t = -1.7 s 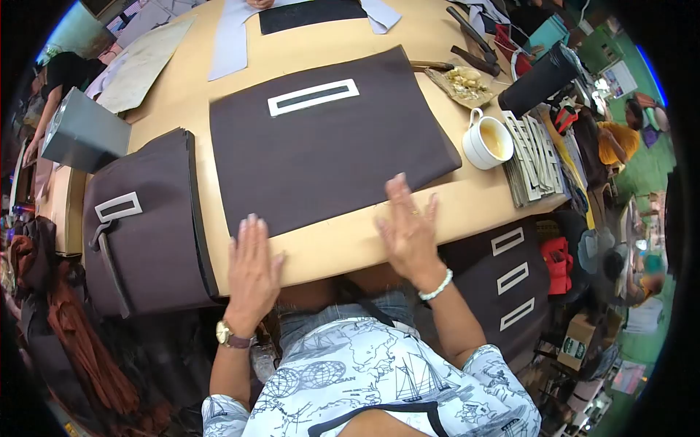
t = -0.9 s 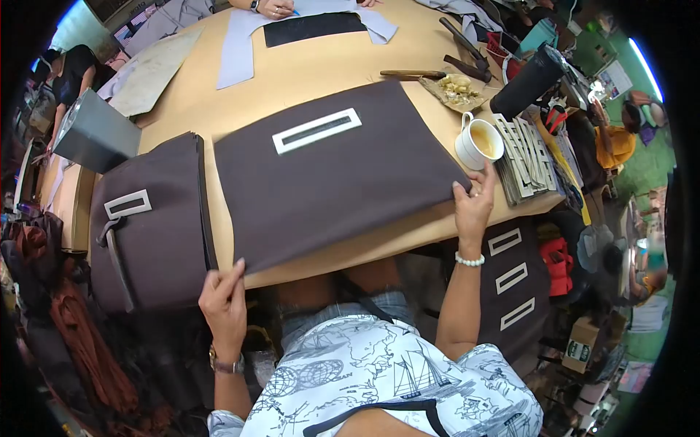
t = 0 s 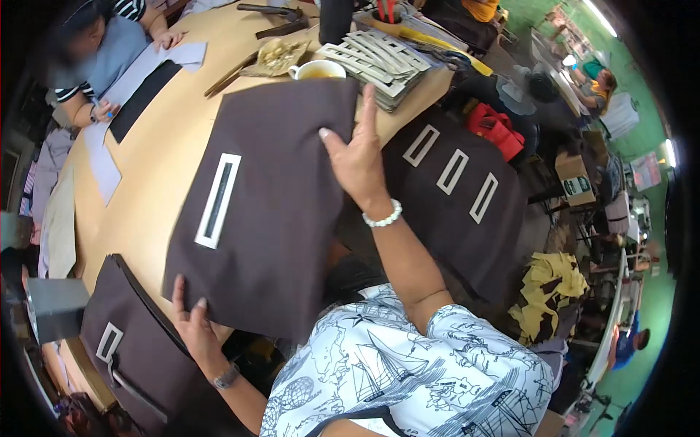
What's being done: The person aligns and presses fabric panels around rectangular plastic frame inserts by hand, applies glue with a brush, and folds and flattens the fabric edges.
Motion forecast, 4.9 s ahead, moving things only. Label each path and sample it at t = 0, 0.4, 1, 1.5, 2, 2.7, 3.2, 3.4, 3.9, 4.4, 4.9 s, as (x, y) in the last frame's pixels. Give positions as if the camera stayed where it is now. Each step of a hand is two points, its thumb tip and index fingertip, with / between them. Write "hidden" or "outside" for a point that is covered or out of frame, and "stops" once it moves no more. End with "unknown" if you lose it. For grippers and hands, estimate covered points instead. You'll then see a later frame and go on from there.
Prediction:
dark brown fabric panel with white frame insert: (268, 208) (410, 164) (449, 171) (440, 169) stops
dark brown fabric panel with white frame insert: (137, 355) (137, 355) (137, 355) (137, 355) (137, 355) (137, 355) (141, 363) (142, 365) (145, 364) (146, 349) (150, 334)
metal hammer: (133, 391) (133, 391) (133, 391) (133, 391) (133, 391) (133, 391) (133, 391) (133, 391) (133, 391) (133, 391) (113, 389)
left hand: (203, 299)/(185, 274) (332, 263)/(322, 231) (395, 194)/(386, 169) (385, 192)/(372, 169) (387, 203)/(372, 190) (151, 324)/(139, 327) (136, 340)/(139, 340) (136, 341)/(139, 343) (133, 345)/(138, 343) (129, 374)/(118, 377) (126, 393)/(114, 392)
right hand: (327, 131)/(377, 85) (483, 119)/(516, 108) (491, 149)/(512, 139) (484, 167)/(516, 163) (467, 163)/(504, 146) (156, 292)/(124, 261) (121, 323)/(106, 287) (123, 323)/(109, 287) (115, 340)/(85, 317) (123, 316)/(102, 279) (121, 278)/(118, 223)

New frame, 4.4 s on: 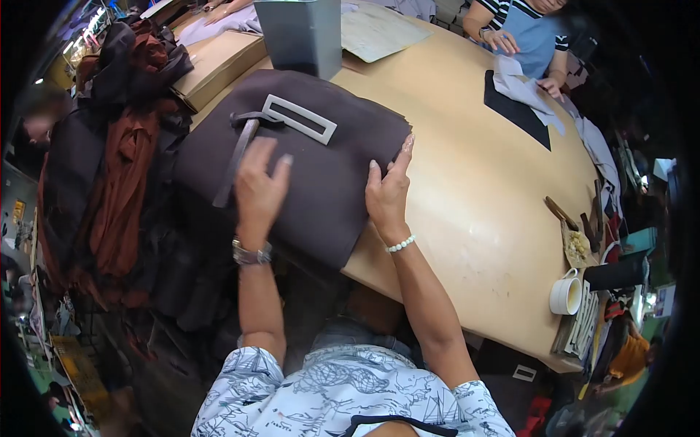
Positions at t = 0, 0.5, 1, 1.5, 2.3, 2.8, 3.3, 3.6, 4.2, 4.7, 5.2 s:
dark brown fabric panel with white frame insert: (301, 169) (340, 186) (438, 258) (454, 288) (453, 304) (454, 301) (455, 300) (455, 300) (452, 300) stops
metal hammer: (237, 153) (236, 121) (239, 146) stops
left hand: (287, 161)/(274, 141) (235, 140)/(229, 121) (419, 186)/(412, 156) (426, 277)/(424, 243) (444, 284)/(451, 247) (444, 285)/(450, 249) (446, 286)/(451, 248) (445, 285)/(450, 248) (439, 262)/(447, 245) (431, 258)/(443, 244) (430, 259)/(439, 242)
right hand: (374, 161)/(417, 135) (450, 183)/(493, 172) (532, 282)/(560, 279) (532, 320)/(561, 321) (563, 293)/(569, 303) (564, 325)/(564, 313) (515, 314)/(520, 289) (511, 311)/(524, 291) (505, 310)/(517, 282) (473, 290)/(485, 261) (478, 302)/(487, 265)

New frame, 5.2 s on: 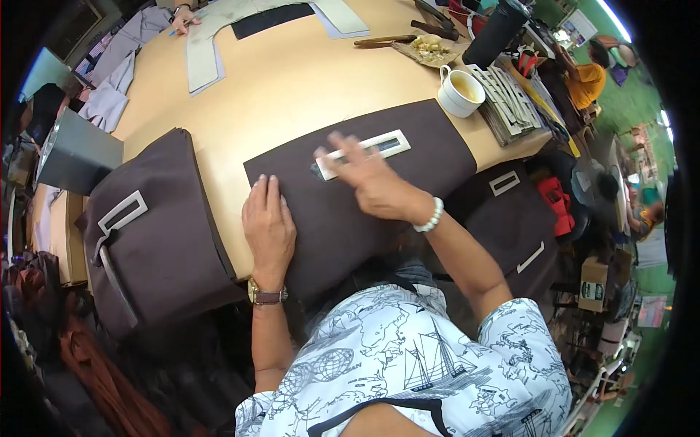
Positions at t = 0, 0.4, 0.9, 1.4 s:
dark brown fabric panel with white frame insert: (355, 202) (364, 179) (305, 134) outside
left hand: (280, 202)/(271, 182) (271, 221)/(264, 224) (163, 67)/(168, 65) unknown
right hand: (362, 186)/(330, 153) (456, 157)/(469, 131) (342, 0)/outside outside

